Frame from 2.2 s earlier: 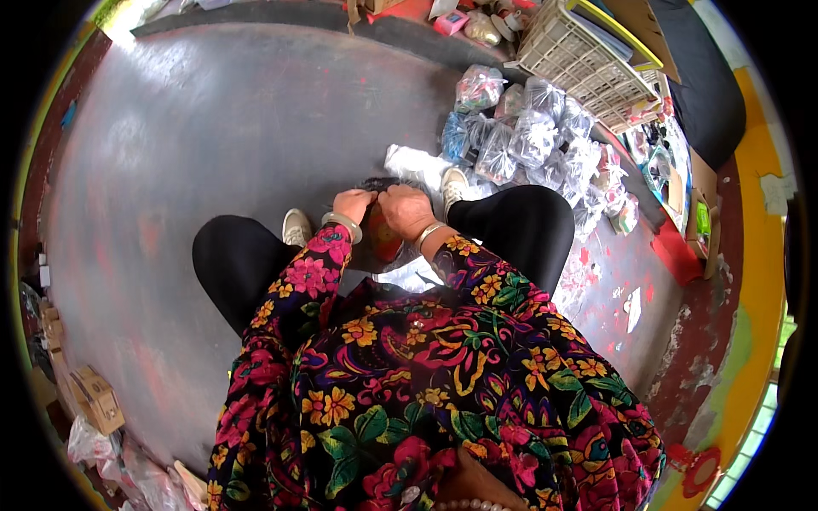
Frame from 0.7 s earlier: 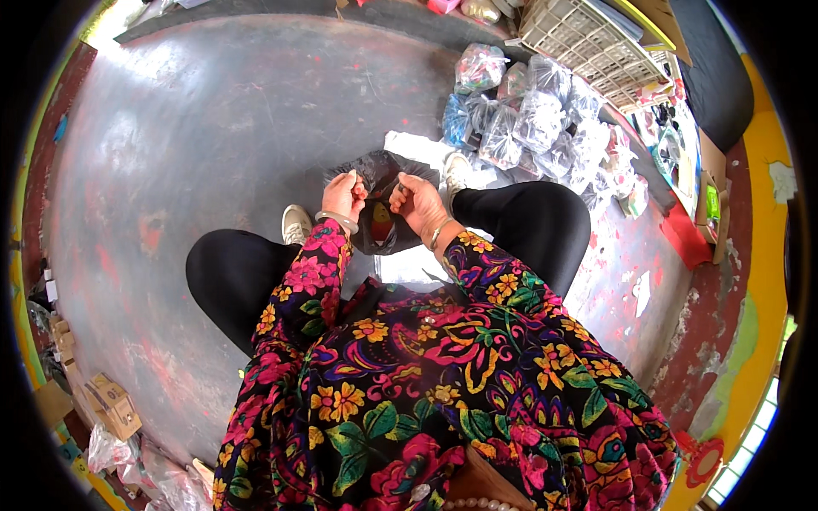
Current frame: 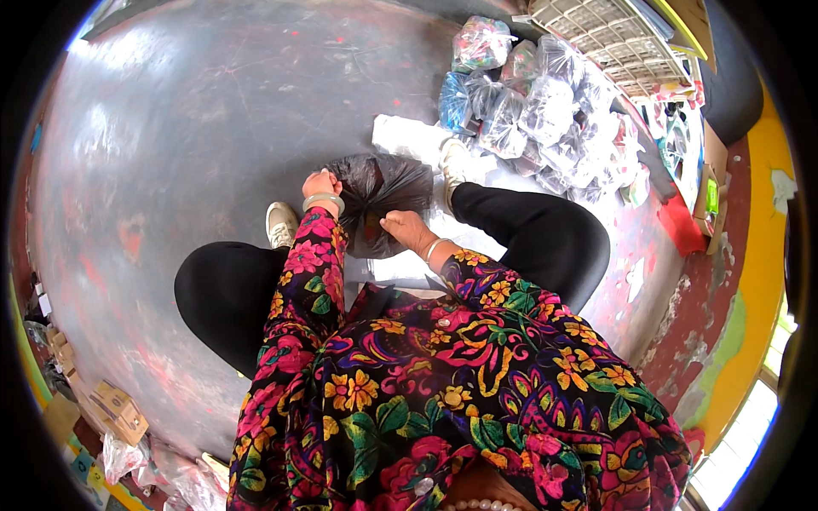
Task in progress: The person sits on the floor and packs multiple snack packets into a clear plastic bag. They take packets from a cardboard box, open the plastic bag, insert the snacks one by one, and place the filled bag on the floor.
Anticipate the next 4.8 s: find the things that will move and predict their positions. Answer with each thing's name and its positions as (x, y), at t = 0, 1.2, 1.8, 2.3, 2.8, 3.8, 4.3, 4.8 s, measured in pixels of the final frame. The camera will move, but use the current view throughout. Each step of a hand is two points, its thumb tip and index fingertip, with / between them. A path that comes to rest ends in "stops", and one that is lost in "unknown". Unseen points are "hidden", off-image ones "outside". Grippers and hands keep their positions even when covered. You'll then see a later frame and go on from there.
left hand: (323, 168)/(326, 172) (345, 181)/(352, 186) (334, 184)/(336, 184) (333, 189)/(338, 187) (326, 172)/(330, 170) (358, 198)/(362, 187) (358, 195)/(359, 193) (360, 190)/(359, 189)
right hand: (381, 221)/(391, 226) (362, 200)/(363, 198) (363, 193)/(364, 191) (356, 205)/(358, 206) (375, 192)/(370, 195) (373, 195)/(371, 189) (376, 204)/(372, 200) (376, 223)/(375, 223)

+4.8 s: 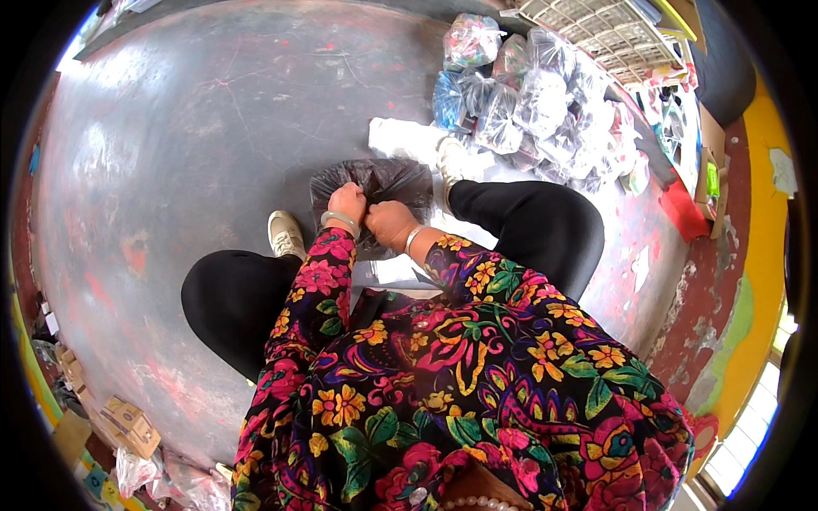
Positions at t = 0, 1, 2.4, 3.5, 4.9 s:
black plastic bag, filled: (372, 204) (366, 205) (371, 204) (364, 204) (337, 118)
left hand: (359, 193)/(358, 192) (341, 205)/(319, 188) (346, 205)/(326, 185) (293, 142)/(292, 134) (276, 126)/(276, 123)
right hand: (377, 225)/(376, 225) (370, 216)/(370, 203) (397, 196)/(408, 170) (367, 201)/(366, 199) (346, 94)/(358, 99)

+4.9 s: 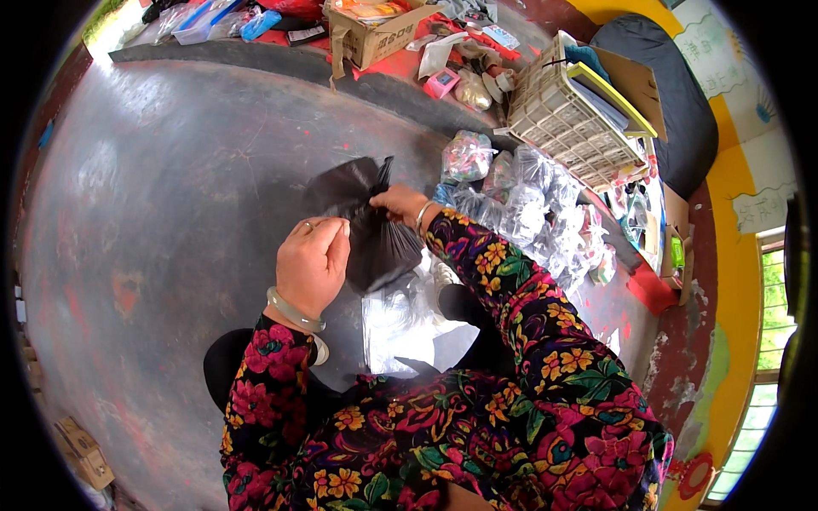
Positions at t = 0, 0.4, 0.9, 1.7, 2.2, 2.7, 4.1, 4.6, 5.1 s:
black plastic bag, filled: (366, 224) (400, 159) (402, 153) (411, 148) stops
open cardboard box: (373, 28) (373, 28) (373, 28) outside (325, 39) (279, 215) (339, 239) stops
yellow and red snack packet: (374, 10) (374, 10) (374, 10) (374, 10) (331, 38) (277, 215) (337, 236) stops
orange and white snack packet: hidden hidden hidden hidden hidden (251, 230) (307, 231) stops
left hand: (344, 228)/(343, 226) (348, 234)/(350, 229) (331, 221)/(333, 216) (323, 200)/(324, 192) (332, 239)/(332, 227) (310, 265)/(305, 271) (230, 209)/(239, 215) (233, 216)/(243, 226) (256, 229)/(265, 249)
right hand: (370, 201)/(378, 207) (405, 136)/(405, 139) (422, 120)/(423, 123) (393, 23)/(394, 24) (368, 48)/(367, 47) (327, 242)/(323, 237) (410, 379)/(409, 370) (405, 378)/(406, 371) (424, 289)/(430, 287)

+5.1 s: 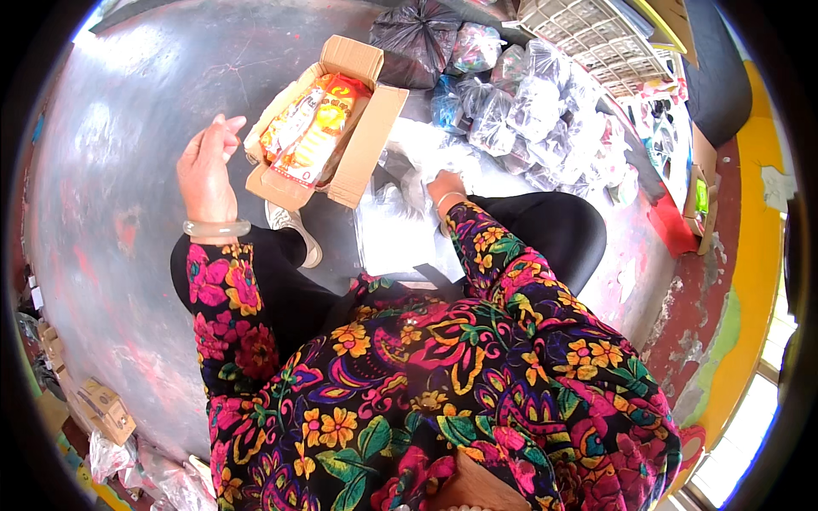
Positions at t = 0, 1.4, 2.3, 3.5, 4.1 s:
clear plastic bag: (415, 185) (412, 179) (463, 137) (351, 158) (326, 165)
left hand: (218, 120)/(227, 137) (258, 120)/(269, 134) (289, 117)/(298, 130) (284, 123)/(298, 107) (279, 131)/(282, 121)
right hand: (427, 184)/(434, 182) (417, 168)/(430, 175) (456, 95)/(458, 103) (427, 91)/(407, 87) (365, 138)/(361, 141)

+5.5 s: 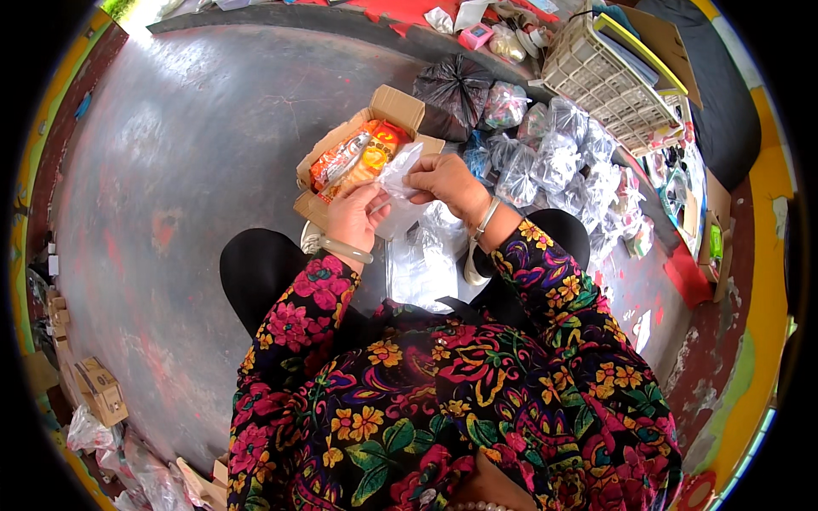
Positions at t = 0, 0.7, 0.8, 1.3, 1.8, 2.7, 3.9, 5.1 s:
clear plastic bag: (399, 192) (396, 191) (397, 196) (409, 187) (396, 191) (410, 252) (405, 252) (403, 202)
left hand: (371, 185)/(374, 182) (339, 170)/(343, 170) (356, 172)/(360, 171) (372, 193)/(367, 182) (340, 193)/(331, 191) (341, 269)/(345, 259) (342, 270)/(346, 265) (376, 257)/(373, 259)
right hand: (407, 179)/(407, 181) (447, 159)/(446, 140) (422, 168)/(422, 138) (454, 153)/(445, 147) (460, 164)/(458, 164) (469, 219)/(459, 214) (465, 223)/(456, 215) (461, 226)/(458, 220)

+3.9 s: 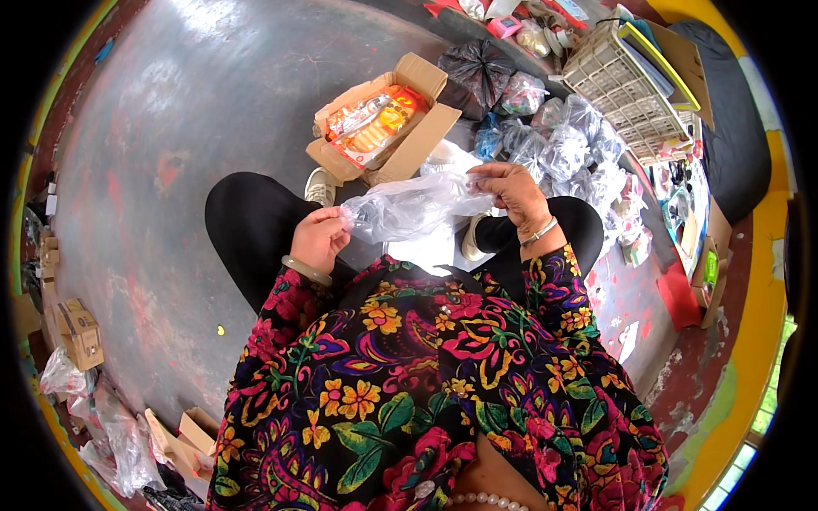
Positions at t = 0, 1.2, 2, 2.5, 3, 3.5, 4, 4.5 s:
clear plastic bag: (414, 207) (422, 149) (388, 233) (362, 230) (360, 233) (375, 229) (429, 231) (424, 227)
yellow and red snack packet: (382, 126) (382, 126) (382, 126) (384, 116) (373, 114) (437, 24) (642, 181) (608, 142)
left hand: (342, 220)/(347, 215) (385, 203)/(381, 205) (398, 246)/(394, 244) (395, 245)/(389, 244) (396, 247)/(390, 246) (398, 231)/(393, 237) (391, 229)/(389, 227) (394, 215)/(391, 228)
right hand: (481, 185)/(472, 176) (478, 184)/(475, 180) (379, 140)/(382, 143) (374, 146)/(374, 153) (368, 131)/(370, 137) (469, 52)/(457, 52) (628, 199)/(630, 196) (596, 166)/(596, 165)

